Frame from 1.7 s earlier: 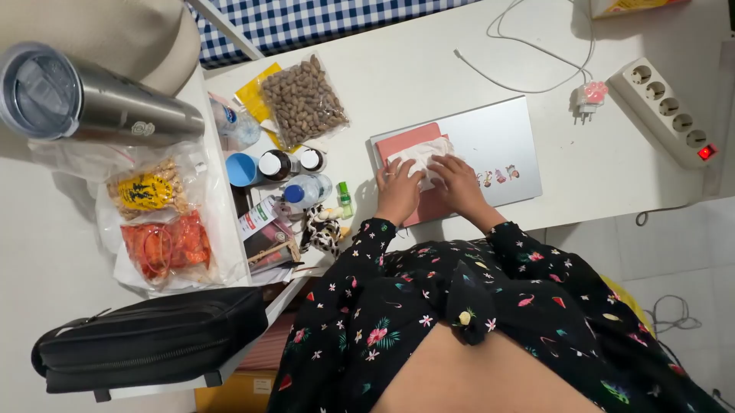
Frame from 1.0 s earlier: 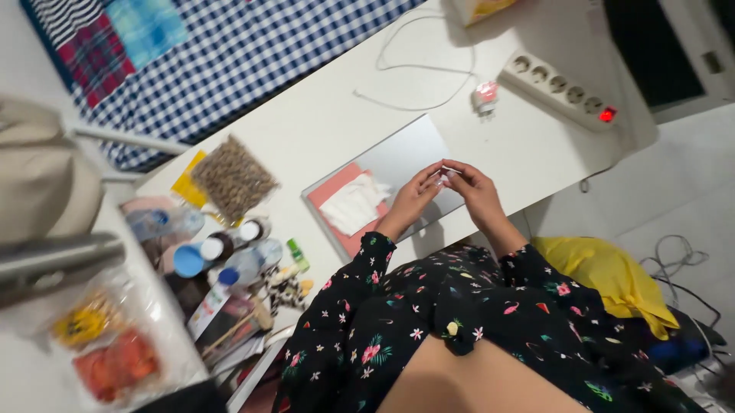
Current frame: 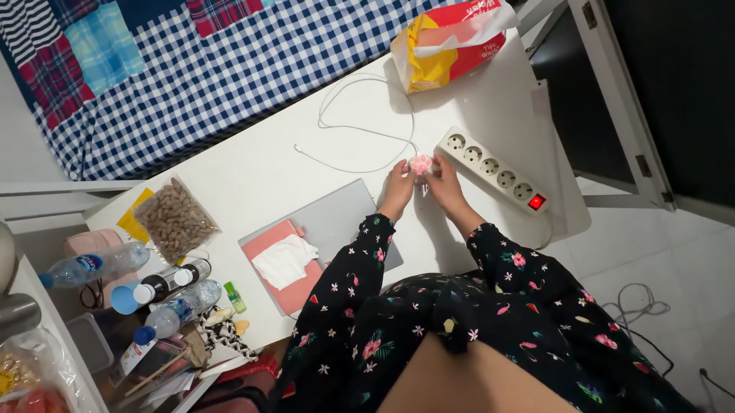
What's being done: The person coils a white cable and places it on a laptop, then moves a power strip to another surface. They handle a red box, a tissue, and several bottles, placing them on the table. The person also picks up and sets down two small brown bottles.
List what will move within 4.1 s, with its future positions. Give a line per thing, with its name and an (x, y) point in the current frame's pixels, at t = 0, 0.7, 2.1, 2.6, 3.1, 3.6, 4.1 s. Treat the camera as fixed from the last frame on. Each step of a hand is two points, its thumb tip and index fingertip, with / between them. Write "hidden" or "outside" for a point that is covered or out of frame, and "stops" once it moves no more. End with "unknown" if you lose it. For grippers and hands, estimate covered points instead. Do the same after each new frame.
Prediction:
white charger plug with pink decoration: (421, 166) (421, 167) (311, 239) (264, 284) (231, 318) (222, 334) (258, 311)
white charging cable: (362, 126) (360, 124) (285, 207) (251, 238) (223, 266) (223, 277) (286, 253)
left hand: (414, 172)/(404, 162) (392, 162)/(377, 142) (287, 258)/(285, 229) (262, 307)/(250, 268) (237, 335)/(220, 303) (229, 350)/(213, 317) (258, 326)/(250, 294)
right hand: (423, 171)/(434, 156) (411, 177)/(429, 156) (302, 258)/(313, 212) (261, 305)/(257, 266) (241, 323)/(232, 307) (229, 324)/(226, 325) (281, 287)/(281, 283)

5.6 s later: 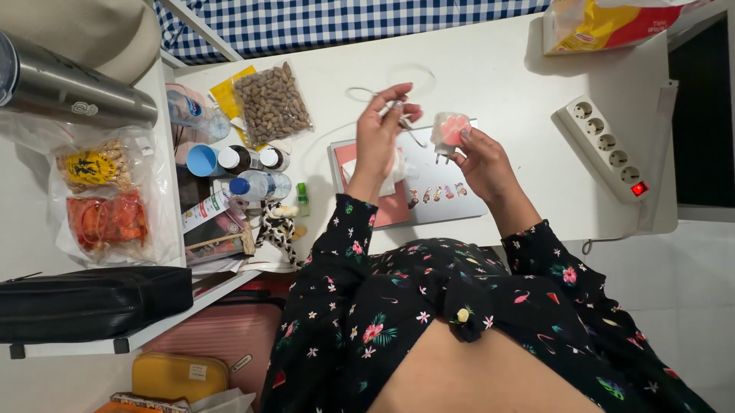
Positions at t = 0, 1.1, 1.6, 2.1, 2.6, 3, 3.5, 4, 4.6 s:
white charger plug with pink decoration: (450, 132) (424, 155) (427, 156) (421, 163) stops
white charging cable: (393, 101) (371, 127) (371, 129) (389, 122) (439, 129) (467, 88) (451, 56) (430, 100) (436, 93)
left hand: (400, 105)/(405, 85) (377, 143)/(388, 126) (379, 143)/(389, 125) (390, 128)/(409, 97) (430, 136)/(431, 144) (402, 121)/(412, 135) (409, 105)/(428, 102) (404, 65)/(430, 56) (427, 64)/(444, 58)
right hand: (463, 133)/(449, 130) (425, 153)/(435, 152) (431, 153)/(440, 150) (451, 107)/(452, 74) (453, 117)/(449, 116) (543, 69)/(545, 55) (481, 91)/(512, 49) (452, 106)/(448, 106) (480, 122)/(489, 131)

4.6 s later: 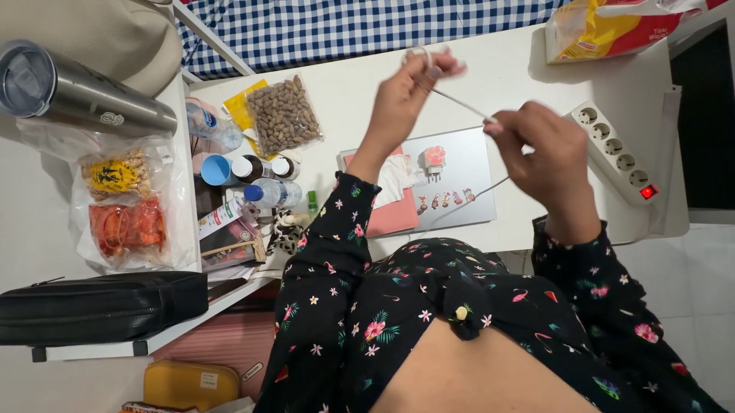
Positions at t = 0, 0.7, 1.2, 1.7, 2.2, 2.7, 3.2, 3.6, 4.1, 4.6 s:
white charging cable: (446, 94) (439, 100) (407, 97) (467, 118) (414, 100) (430, 99) (456, 119) (401, 101) (427, 107) (451, 123)
left hand: (436, 67)/(452, 62) (414, 90)/(431, 100) (415, 76)/(419, 90) (457, 127)/(478, 151) (396, 74)/(410, 80) (448, 106)/(458, 113) (449, 129)/(470, 143) (394, 82)/(407, 88) (438, 105)/(448, 111) (437, 125)/(456, 143)
right hand: (489, 121)/(498, 129) (463, 84)/(463, 86) (464, 133)/(467, 133) (490, 75)/(496, 73) (454, 136)/(455, 130) (477, 148)/(479, 145) (465, 99)/(467, 95) (437, 144)/(434, 136) (464, 147)/(460, 144) (473, 92)/(474, 86)

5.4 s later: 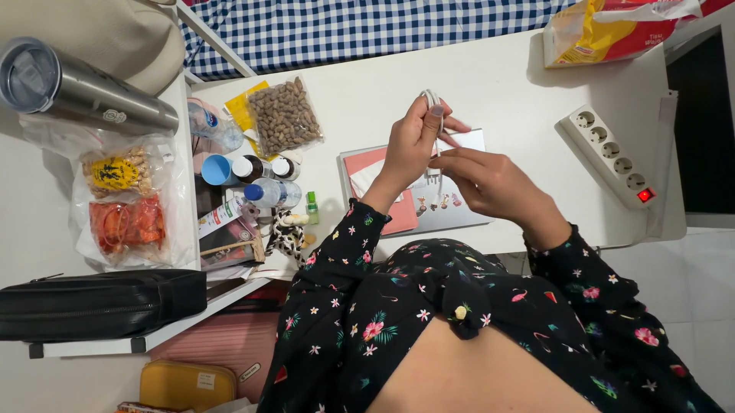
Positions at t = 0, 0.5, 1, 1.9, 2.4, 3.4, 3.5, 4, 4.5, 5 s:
white charging cable: (433, 115) (454, 127) (454, 135) (457, 136) (465, 134) (450, 137) (448, 135) (460, 133) (450, 133) (452, 131)
left hand: (438, 107)/(450, 119) (443, 110)/(452, 139) (441, 110)/(443, 147) (443, 108)/(456, 122) (448, 116)/(458, 114) (437, 111)/(446, 123) (434, 109)/(442, 122) (445, 108)/(452, 119) (434, 99)/(441, 105) (431, 98)/(435, 105)
right hand: (447, 169)/(430, 166) (472, 135)/(467, 127) (453, 148)/(447, 154) (442, 131)/(449, 112) (466, 121)/(471, 105) (448, 118)/(447, 118) (453, 112)/(448, 113) (478, 97)/(471, 100) (458, 144)/(469, 96) (460, 152)/(460, 124)

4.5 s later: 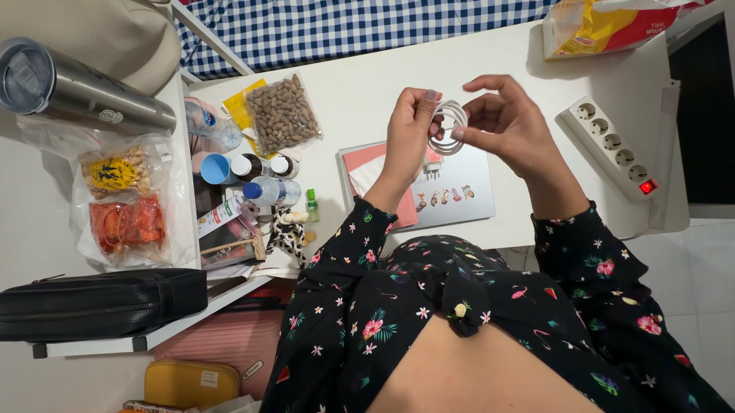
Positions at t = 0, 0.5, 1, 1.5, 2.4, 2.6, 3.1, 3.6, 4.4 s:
white charging cable: (448, 126) (450, 124) (465, 113) (457, 106) (451, 116) (448, 117) (452, 137) (438, 145) (416, 148)
left hand: (431, 92)/(438, 98) (428, 91)/(433, 98) (433, 105)/(438, 96) (432, 100)/(435, 92) (441, 105)/(444, 100) (440, 106)/(441, 102) (453, 129)/(452, 125) (427, 152)/(423, 131) (375, 166)/(371, 147)
right hand: (455, 138)/(466, 89) (458, 145)/(457, 117) (500, 97)/(502, 88) (483, 113)/(487, 101) (473, 123)/(484, 109) (466, 128)/(476, 105) (465, 134)/(469, 118) (452, 145)/(455, 131) (427, 151)/(428, 135)

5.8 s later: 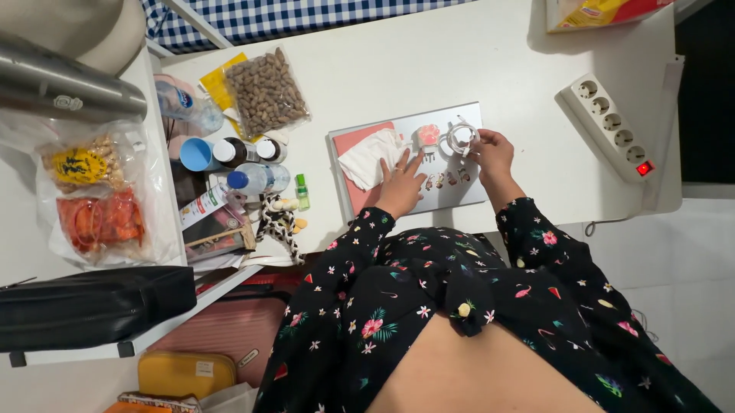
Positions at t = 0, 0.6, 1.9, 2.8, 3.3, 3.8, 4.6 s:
white charging cable: (462, 139) (447, 142) stops
left hand: (419, 197)/(425, 178) (420, 166)/(429, 142) (436, 152)/(434, 131) (410, 171)/(417, 151) (415, 167)/(425, 157) (496, 145)/(503, 137) (656, 140)/(653, 136)
right hand: (472, 144)/(476, 132) (458, 145)/(457, 131) (439, 146)/(435, 133) (420, 168)/(418, 156) (428, 170)/(424, 160) (517, 145)/(510, 136) (650, 149)/(653, 136)

